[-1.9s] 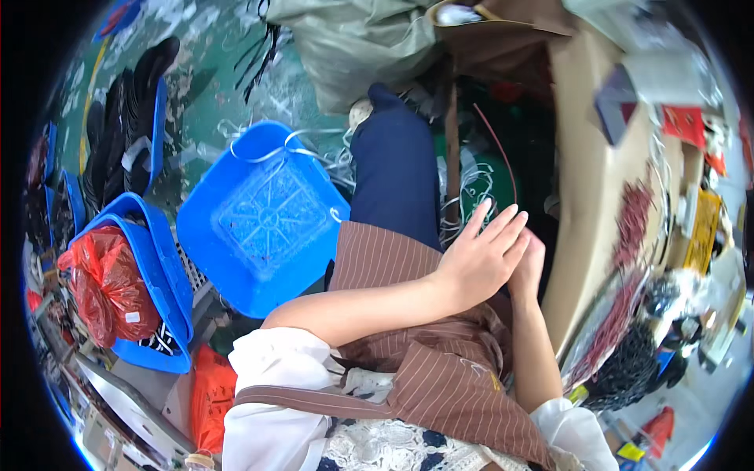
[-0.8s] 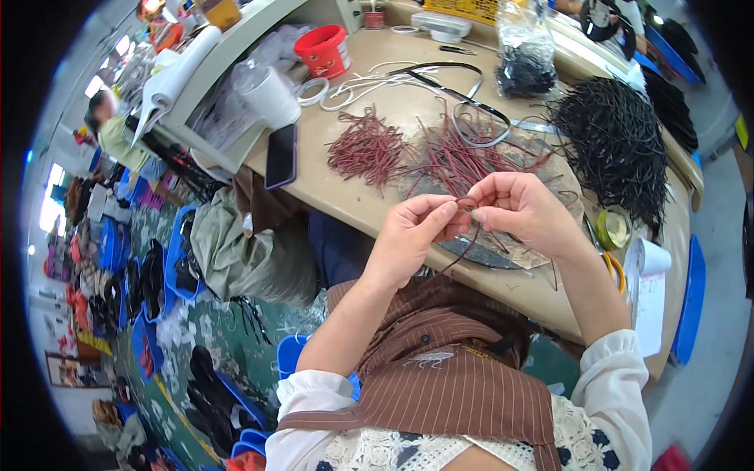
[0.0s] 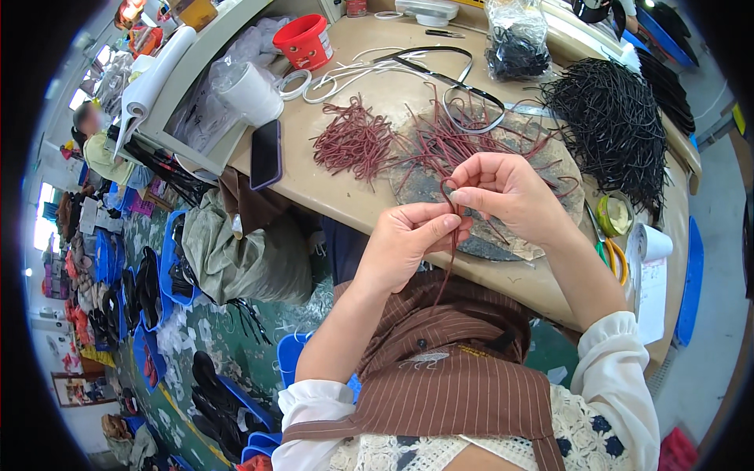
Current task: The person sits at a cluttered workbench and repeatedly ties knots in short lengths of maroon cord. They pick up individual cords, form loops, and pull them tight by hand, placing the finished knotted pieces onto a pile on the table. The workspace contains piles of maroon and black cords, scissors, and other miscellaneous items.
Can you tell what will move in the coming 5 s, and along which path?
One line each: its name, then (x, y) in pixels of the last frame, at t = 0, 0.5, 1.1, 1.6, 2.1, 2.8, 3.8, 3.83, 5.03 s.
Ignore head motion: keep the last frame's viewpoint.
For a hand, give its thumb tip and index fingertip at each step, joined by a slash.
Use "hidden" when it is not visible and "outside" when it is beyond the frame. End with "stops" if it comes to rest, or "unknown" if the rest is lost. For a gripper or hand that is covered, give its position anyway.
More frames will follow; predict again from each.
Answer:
short maroon cord: (452, 212) (438, 231) (453, 223) (444, 242) (440, 233) (458, 244) (462, 232) (462, 231) (483, 251)
left hand: (450, 216)/(460, 213) (433, 234)/(442, 233) (448, 233)/(444, 206) (439, 256)/(402, 189) (429, 239)/(438, 231) (446, 251)/(463, 247) (437, 219)/(441, 219) (435, 216)/(441, 217) (469, 243)/(480, 243)
right hand: (459, 194)/(457, 186) (488, 245)/(485, 238) (492, 216)/(489, 206) (473, 262)/(464, 254) (446, 253)/(455, 251) (465, 260)/(473, 238) (474, 248)/(470, 250) (476, 246)/(471, 246) (520, 227)/(503, 231)

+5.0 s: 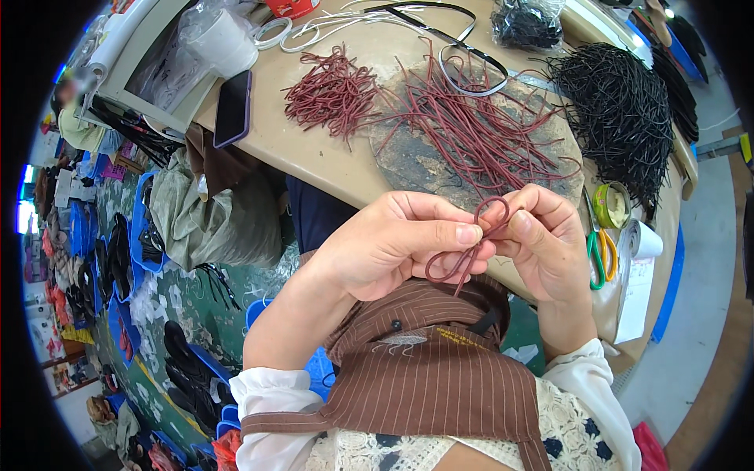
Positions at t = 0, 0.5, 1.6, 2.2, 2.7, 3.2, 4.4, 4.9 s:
short maroon cord: (481, 237) (485, 230) (472, 232) (457, 258) hidden hidden hidden hidden
short maroon cord: hidden hidden hidden hidden hidden (520, 127) (435, 180) (433, 185)
left hand: (465, 225)/(478, 226) (472, 226)/(481, 230) (439, 252)/(442, 239) (433, 266)/(431, 268) (333, 101)/(319, 81) (489, 140)/(507, 109) (427, 184)/(445, 180) (436, 200)/(448, 196)
right hand: (528, 213)/(506, 214) (517, 220)/(497, 203) (496, 229)/(499, 193) (476, 267)/(477, 256) (489, 102)/(490, 91) (537, 133)/(536, 125) (458, 174)/(450, 162) (439, 190)/(448, 145)

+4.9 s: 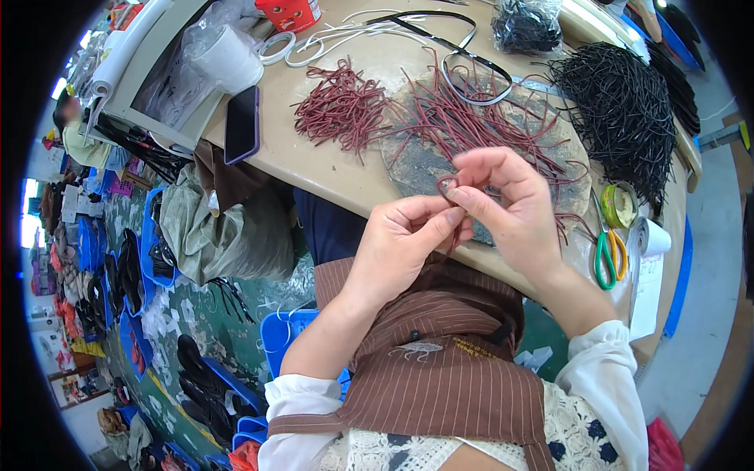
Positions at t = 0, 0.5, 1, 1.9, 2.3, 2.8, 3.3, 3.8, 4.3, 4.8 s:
short maroon cord: (449, 198) (438, 215) (460, 241) (470, 247) (455, 234) (455, 241) (460, 237) (466, 225) (457, 230) (477, 269)
left hand: (452, 212)/(463, 208) (431, 218)/(442, 212) (453, 248)/(468, 246) (464, 262)/(452, 206) (450, 246)/(456, 229) (440, 238)/(459, 235) (442, 239)/(466, 236) (437, 213)/(452, 209) (422, 208)/(434, 209) (482, 250)/(487, 260)
right hand: (456, 203)/(462, 159) (455, 282)/(441, 235) (481, 252)/(481, 240) (508, 283)/(493, 264) (460, 262)/(466, 253) (463, 256)/(481, 249) (457, 260)/(483, 239) (470, 240)/(482, 227) (473, 243)/(463, 238) (498, 253)/(495, 239)

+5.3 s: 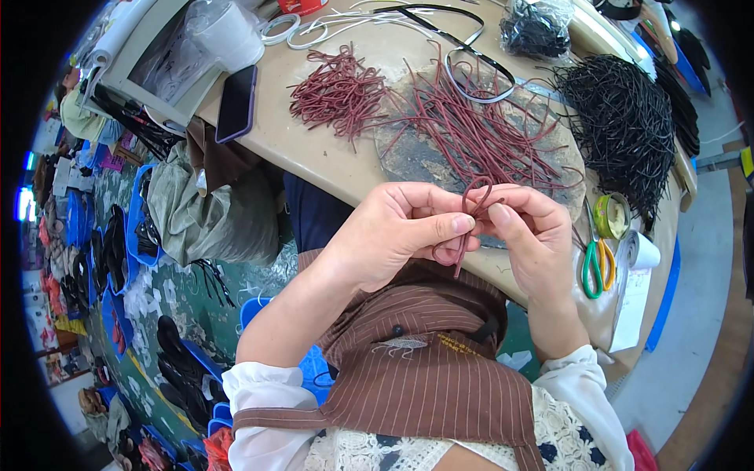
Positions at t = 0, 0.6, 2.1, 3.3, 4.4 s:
short maroon cord: (472, 218) (476, 248) (470, 227) (392, 145) hidden
left hand: (465, 217)/(472, 216) (465, 248)/(473, 249) (423, 224)/(447, 207) (377, 138)/(382, 142) (491, 119)/(517, 113)
right hand: (502, 211)/(484, 196) (516, 219)/(495, 226) (478, 230)/(481, 190) (476, 176)/(479, 155) (525, 154)/(514, 169)

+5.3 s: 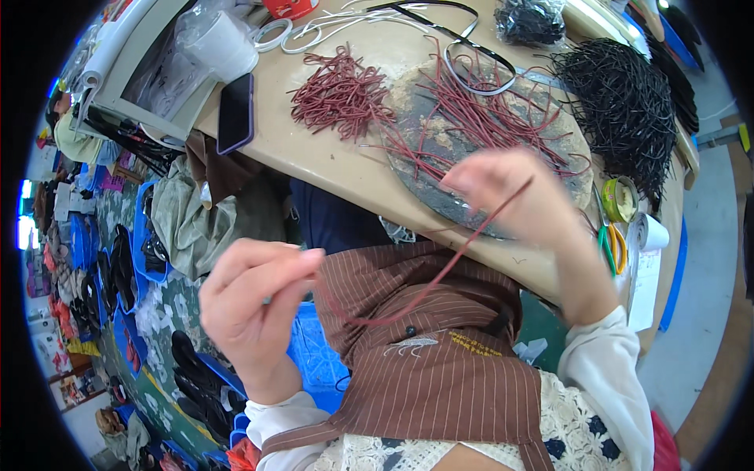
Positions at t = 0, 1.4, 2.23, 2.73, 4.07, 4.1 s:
short maroon cord: (412, 305) (444, 202) (450, 216) (475, 237) (457, 234) (458, 234)
left hand: (318, 266)/(317, 246) (439, 203)/(449, 194) (449, 225)/(458, 211) (470, 255)/(431, 166) (433, 228)/(458, 228) (433, 228)/(460, 231)
right hand: (461, 186)/(459, 190) (454, 176)/(449, 143) (476, 224)/(475, 216) (473, 221)/(472, 212) (461, 247)/(484, 234) (459, 250)/(483, 233)

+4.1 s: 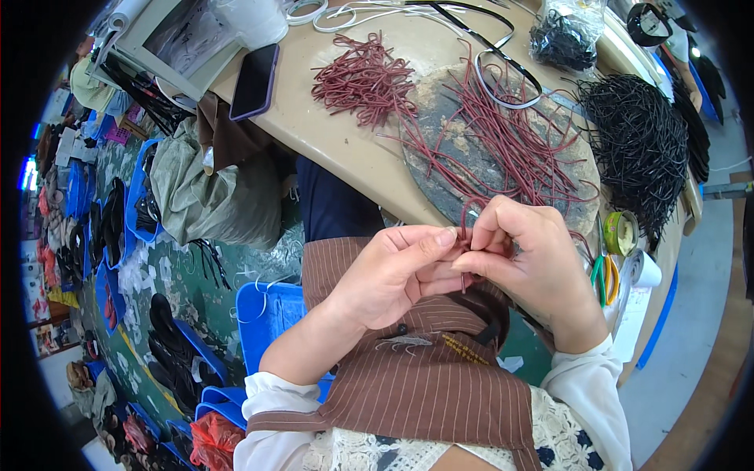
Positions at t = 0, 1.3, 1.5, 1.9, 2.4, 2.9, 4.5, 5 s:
short maroon cord: (464, 239) (479, 258) (478, 263) (492, 217) (498, 243) (491, 250) hidden hidden
left hand: (441, 229)/(466, 236) (435, 224)/(460, 242) (482, 247)/(480, 258) (483, 208)/(494, 216) (487, 235)/(490, 247) (478, 238)/(487, 248) (593, 411)/(621, 380) outside/(567, 429)
right hand: (464, 255)/(490, 242) (499, 244)/(492, 235) (496, 233)/(489, 222) (510, 209)/(504, 195) (535, 224)/(509, 212) (511, 237)/(496, 228) (549, 120)/(546, 100) (532, 100)/(523, 94)

